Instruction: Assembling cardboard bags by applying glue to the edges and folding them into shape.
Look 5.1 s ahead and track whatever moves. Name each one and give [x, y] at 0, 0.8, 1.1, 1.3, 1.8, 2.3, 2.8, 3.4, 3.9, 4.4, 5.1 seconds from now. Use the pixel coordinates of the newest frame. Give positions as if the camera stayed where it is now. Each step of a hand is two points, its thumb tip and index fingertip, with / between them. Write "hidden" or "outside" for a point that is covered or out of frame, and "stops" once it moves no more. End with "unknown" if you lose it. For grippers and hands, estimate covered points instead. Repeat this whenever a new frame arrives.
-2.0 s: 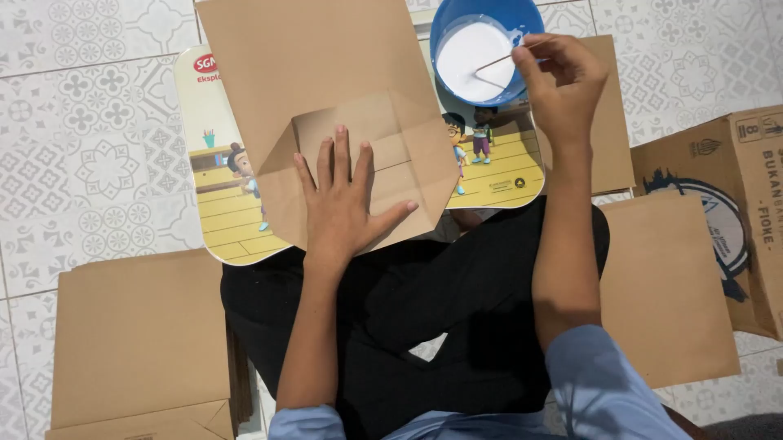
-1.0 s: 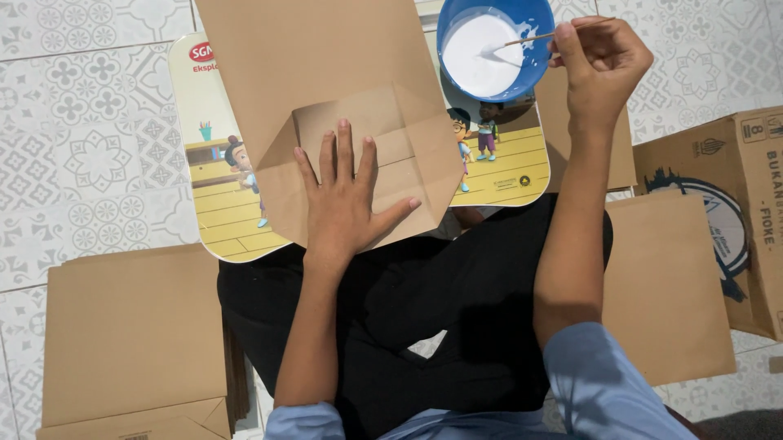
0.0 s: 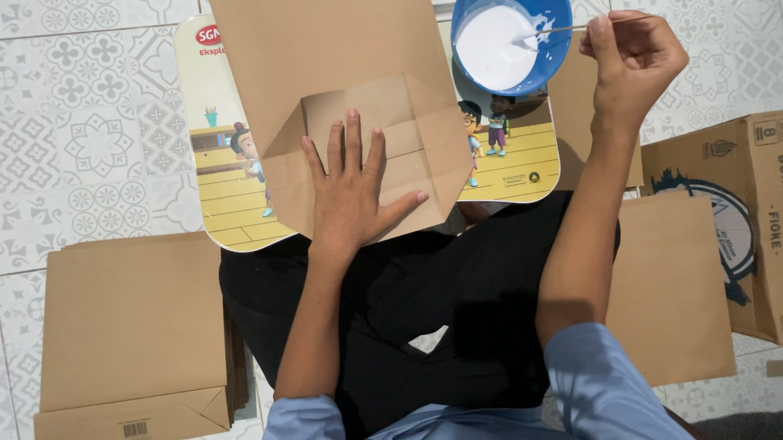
brown paper bag with open bottom flaps: [339, 79] [342, 79] [342, 80] [342, 80] [344, 82] [346, 86] [354, 86] [353, 86] [338, 107] [353, 127] [365, 136]
thin wooden glue applicator stick: [579, 28] [586, 26] [585, 27] [585, 28] [584, 25] [586, 27] [586, 25] [560, 27] [511, 87] [468, 141] [437, 173]
left hand: [424, 195]/[375, 127] [426, 195]/[378, 125] [427, 195]/[378, 125] [426, 195]/[378, 124] [427, 195]/[380, 126] [430, 197]/[381, 133] [327, 218]/[321, 160] [356, 209]/[326, 150] [371, 194]/[313, 139] [370, 194]/[321, 143] [371, 194]/[322, 140]
right hand: [594, 18]/[607, 18] [599, 20]/[614, 17] [598, 21]/[612, 17] [595, 23]/[611, 18] [597, 23]/[613, 15] [596, 26]/[610, 20] [596, 26]/[607, 19] [576, 19]/[593, 12] [605, 18]/[618, 12] [496, 141]/[506, 132] [447, 170]/[458, 161]

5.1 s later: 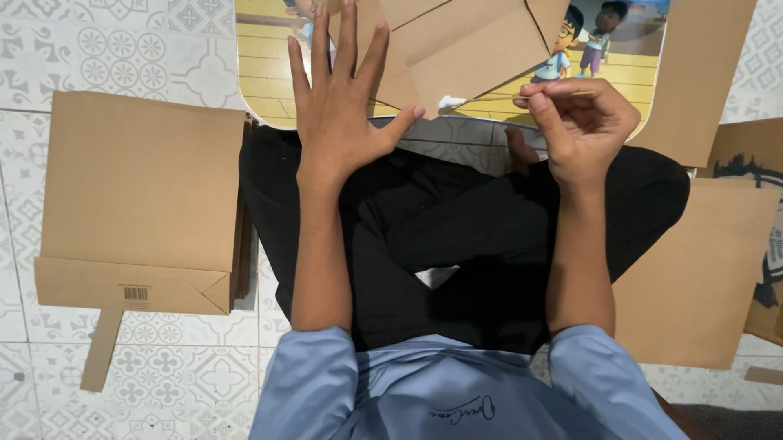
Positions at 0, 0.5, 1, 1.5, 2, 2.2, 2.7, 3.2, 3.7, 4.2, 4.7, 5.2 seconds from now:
brown paper bag with open bottom flaps: [438, 29] [439, 30] [438, 31] [439, 29] [438, 23] [438, 24] [436, 21] [437, 19] [436, 19] [435, 17] stops
thin wooden glue applicator stick: [516, 98] [515, 96] [514, 97] [519, 95] [524, 90] [526, 88] [533, 86] [544, 81] [540, 83] [554, 77] [566, 72] [577, 69]
right hand: [530, 96]/[548, 87] [527, 93]/[545, 87] [525, 94]/[541, 88] [530, 93]/[548, 86] [535, 89]/[553, 80] [537, 88]/[555, 79] [544, 85]/[564, 77] [556, 80]/[575, 71] [553, 82]/[570, 74] [566, 75]/[583, 68] [576, 71]/[595, 62] [590, 68]/[606, 61]

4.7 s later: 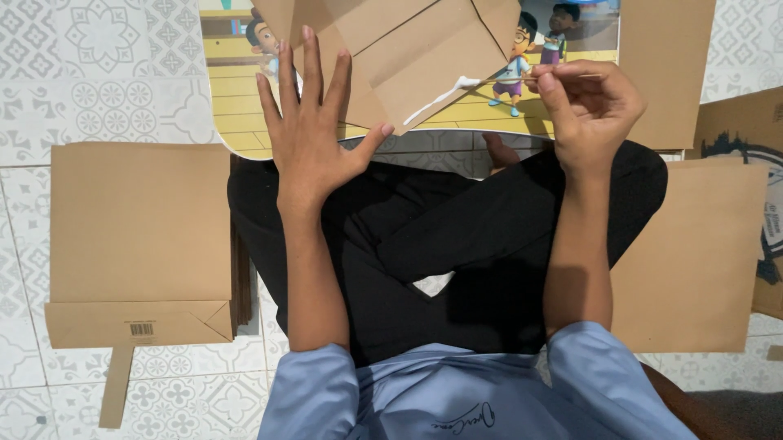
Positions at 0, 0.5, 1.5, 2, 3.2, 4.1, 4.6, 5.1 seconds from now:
thin wooden glue applicator stick: [530, 78] [540, 75] [568, 67] [490, 109] [489, 106] [507, 93] [540, 72] [561, 61]
left hand: [395, 126]/[347, 48] [394, 130]/[348, 50] [395, 129]/[348, 51] [405, 117]/[351, 44] stops
right hand: [540, 77]/[557, 68] [553, 74]/[567, 66] [585, 67]/[606, 56] [501, 110]/[518, 100] [500, 108]/[516, 100] [517, 96]/[534, 88] [554, 76]/[570, 71] [574, 66]/[588, 62]

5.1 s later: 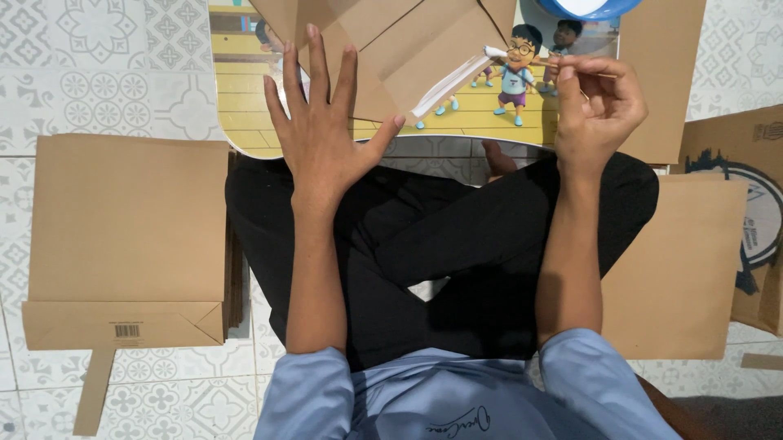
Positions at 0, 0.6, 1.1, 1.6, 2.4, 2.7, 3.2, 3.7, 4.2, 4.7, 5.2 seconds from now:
brown paper bag with open bottom flaps: [391, 31] [392, 33] [395, 32] [393, 33] [391, 33] [390, 33] [388, 26] [385, 21] outside outside outside
thin wooden glue applicator stick: [554, 64] [498, 96] [481, 105] [481, 105] [497, 97] [505, 93] [524, 82] [547, 69] [670, 5] outside outside
left hand: [403, 118]/[351, 45] [402, 116]/[347, 45] [400, 117]/[349, 45] [399, 118]/[347, 45] [399, 117]/[348, 43] [401, 116]/[348, 44] [398, 119]/[348, 43] [401, 117]/[348, 42] [395, 146]/[358, 72] [360, 92]/[350, 65] [360, 94]/[343, 40]
right hand: [567, 69]/[581, 65] [513, 97]/[533, 89] [494, 106]/[510, 99] [490, 106]/[505, 100] [511, 97]/[525, 92] [518, 92]/[532, 88] [538, 86]/[553, 79] [558, 73]/[574, 70] [697, 19]/[722, 8] outside outside

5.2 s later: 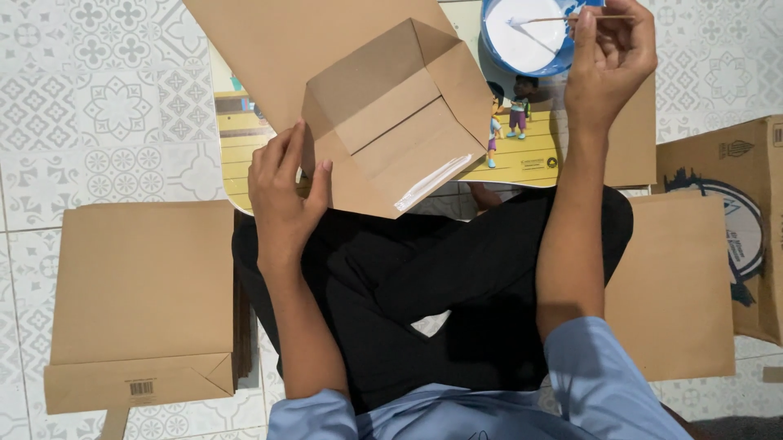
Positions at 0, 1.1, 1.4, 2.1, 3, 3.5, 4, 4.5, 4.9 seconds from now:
brown paper bag with open bottom flaps: [340, 66] [338, 97] [341, 96] [346, 102] [340, 117] stops
thin wooden glue applicator stick: [573, 18] [579, 9] [579, 11] [590, 5] [385, 163] [385, 159] [386, 154] [386, 148] [389, 143]
left hand: [324, 163]/[301, 121] [342, 197]/[330, 144] [341, 199]/[326, 147] [347, 210]/[328, 140] [346, 240]/[310, 134] [350, 239]/[311, 132] stops
right hand: [583, 15]/[604, 3] [602, 4]/[620, 0] [601, 5]/[619, 2] outside [399, 159]/[411, 149] [399, 158]/[411, 149] [397, 156]/[409, 146] [398, 152]/[407, 141] [400, 144]/[407, 136]

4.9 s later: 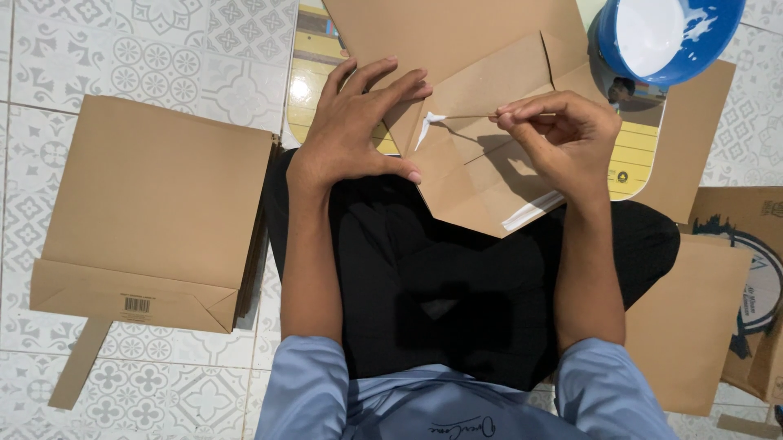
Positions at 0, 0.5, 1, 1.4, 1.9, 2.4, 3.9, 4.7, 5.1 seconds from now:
brown paper bag with open bottom flaps: [464, 66] [465, 68] [469, 67] [468, 68] [469, 70] [465, 77] [450, 58] [438, 69] [438, 69]
thin wooden glue applicator stick: [495, 116] [500, 111] [485, 138] [492, 125] [494, 124] [575, 105] [718, 70] [583, 102] [577, 99]
left hand: [418, 196]/[422, 73] [418, 197]/[424, 75] [415, 199]/[427, 81] [417, 200]/[427, 81] [418, 200]/[428, 81] [427, 193]/[428, 89] [469, 152]/[486, 125] [489, 143]/[504, 112] [489, 142]/[504, 112]
right hand: [504, 121]/[519, 115] [509, 115]/[523, 112] [498, 143]/[517, 136] [503, 129]/[521, 122] [504, 129]/[522, 125] [609, 100]/[635, 101] [737, 72]/[762, 73] [599, 101]/[612, 106] [592, 99]/[605, 101]

